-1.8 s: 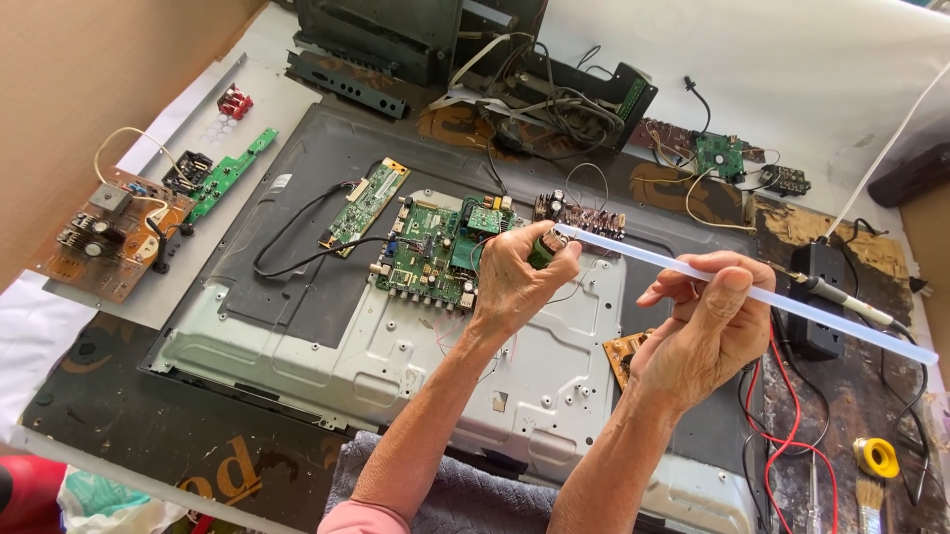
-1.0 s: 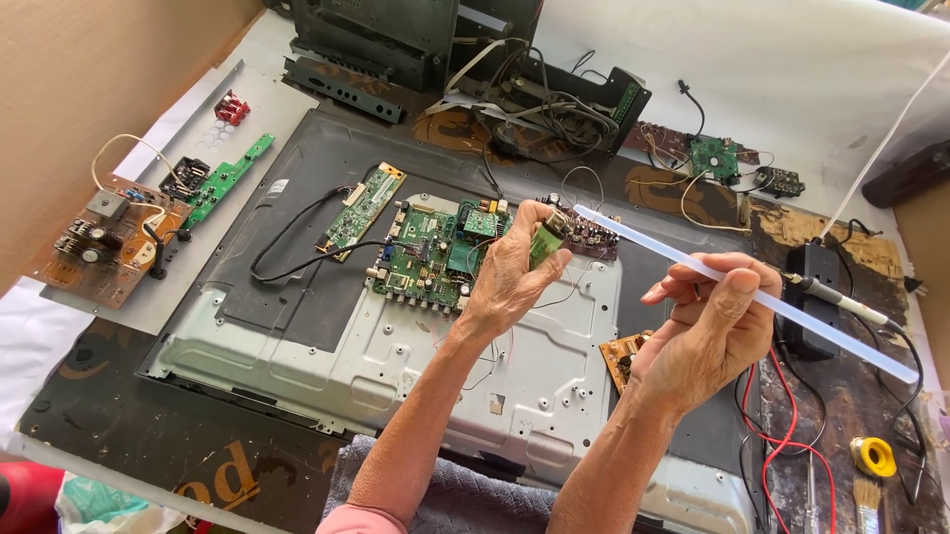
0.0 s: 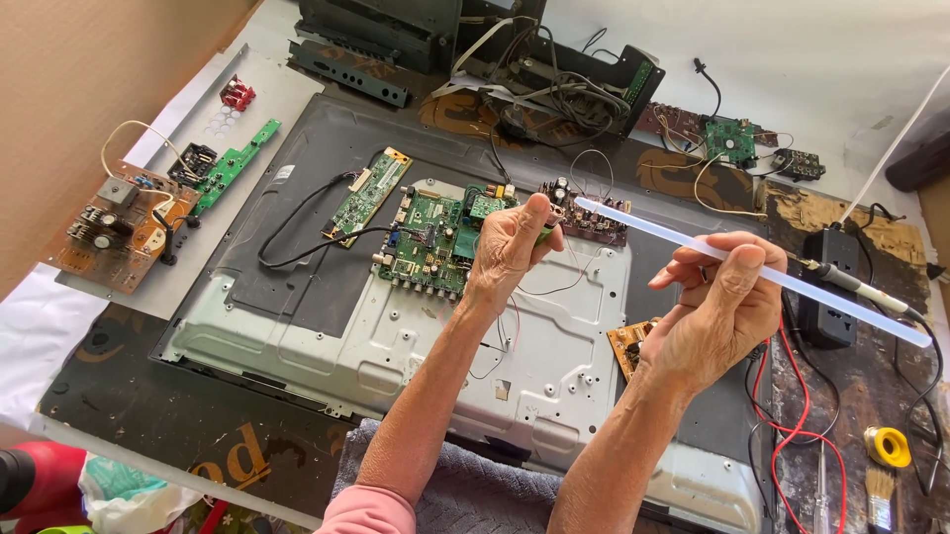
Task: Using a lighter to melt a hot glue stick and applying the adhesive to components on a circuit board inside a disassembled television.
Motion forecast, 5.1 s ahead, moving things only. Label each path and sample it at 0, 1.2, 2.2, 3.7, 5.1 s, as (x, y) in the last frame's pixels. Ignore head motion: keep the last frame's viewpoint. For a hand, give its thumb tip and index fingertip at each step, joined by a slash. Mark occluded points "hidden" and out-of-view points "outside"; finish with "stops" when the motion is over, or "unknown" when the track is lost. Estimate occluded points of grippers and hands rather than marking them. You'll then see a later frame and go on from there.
green lighter: (545, 228) (538, 205) (540, 205) (542, 232) (537, 231)
translucent hot glue stick: (753, 270) (754, 273) (739, 263) (730, 261) (726, 260)
left hand: (537, 198)/(556, 251) (553, 208)/(568, 192) (558, 210)/(565, 205) (568, 235)/(554, 209) (565, 234)/(543, 246)
right hand: (758, 252)/(713, 249) (763, 258)/(716, 253) (727, 248)/(697, 239) (707, 241)/(683, 240) (707, 241)/(682, 239)

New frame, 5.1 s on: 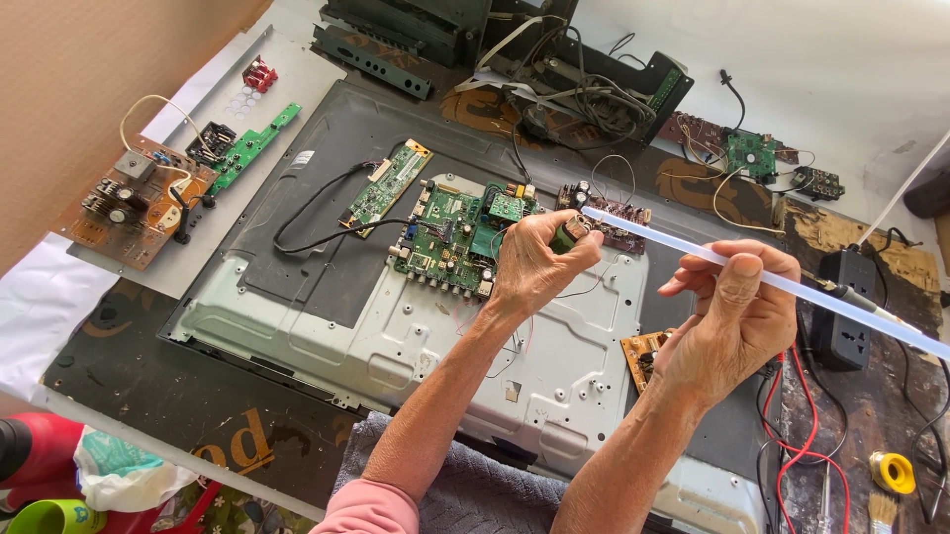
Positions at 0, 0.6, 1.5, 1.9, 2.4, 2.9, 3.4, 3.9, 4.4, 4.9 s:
translucent hot glue stick: (769, 279) (771, 281) (786, 288) (785, 288) (765, 279) (763, 279) (761, 278) stops
right hand: (752, 259)/(721, 254) (752, 259)/(718, 253) (779, 270)/(747, 263) (779, 273)/(746, 263) (747, 261)/(713, 253) (743, 258)/(713, 251) (739, 258)/(709, 251) stops

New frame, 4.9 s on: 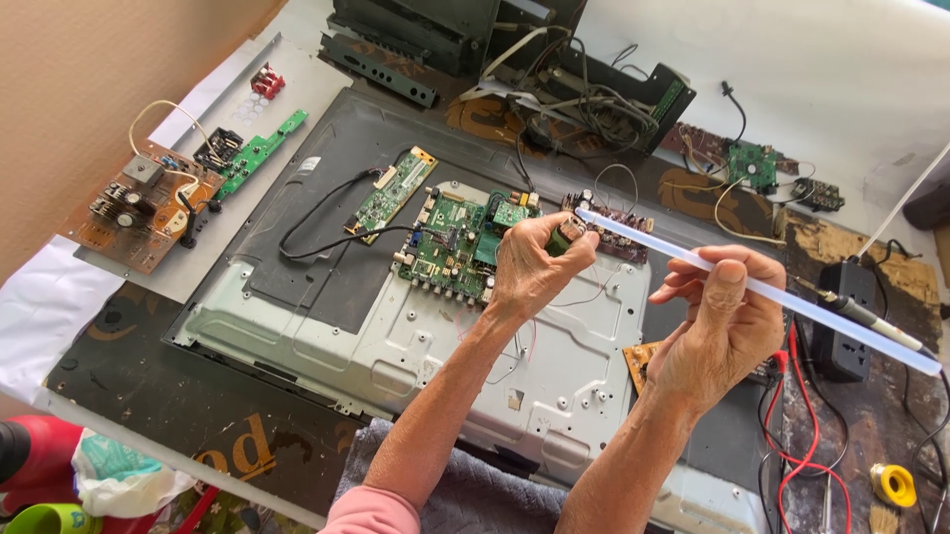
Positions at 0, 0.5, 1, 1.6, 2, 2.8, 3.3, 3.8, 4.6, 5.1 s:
green lighter: (561, 239) (562, 237) (564, 239) (561, 241) (558, 234) (588, 271) (615, 268) (495, 254) (385, 397) (441, 496)
translucent hot glue stick: (757, 288) (752, 286) (757, 289) (777, 295) (784, 288) (927, 367) outside (890, 344) hidden hidden
left hand: (591, 239)/(565, 254) (590, 239)/(564, 254) (596, 240)/(567, 258) (602, 233)/(571, 270) (591, 237)/(578, 237) (607, 285)/(604, 269) (649, 275)/(638, 265) (556, 249)/(530, 284) (412, 407)/(419, 387) (433, 494)/(477, 488)
right hand: (737, 265)/(706, 260) (734, 265)/(701, 258) (741, 268)/(707, 262) (762, 275)/(729, 267) (758, 258)/(719, 255) (949, 393)/(926, 355) outside outside/(907, 354) unknown

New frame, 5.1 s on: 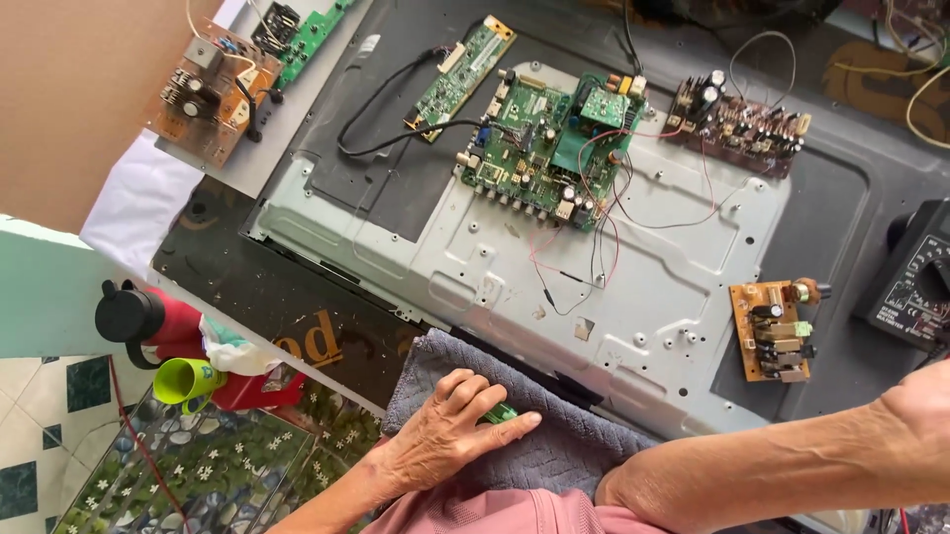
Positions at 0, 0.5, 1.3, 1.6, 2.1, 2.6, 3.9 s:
thin red wire: (603, 200) (603, 200) (614, 201) (623, 202) (621, 224) (620, 222) (624, 197)
left hand: (488, 413)/(535, 415) (544, 276)/(540, 271) (652, 129)/(645, 128) (644, 121)/(646, 128) (626, 172)/(633, 173) (597, 183)/(610, 198) (677, 115)/(662, 121)

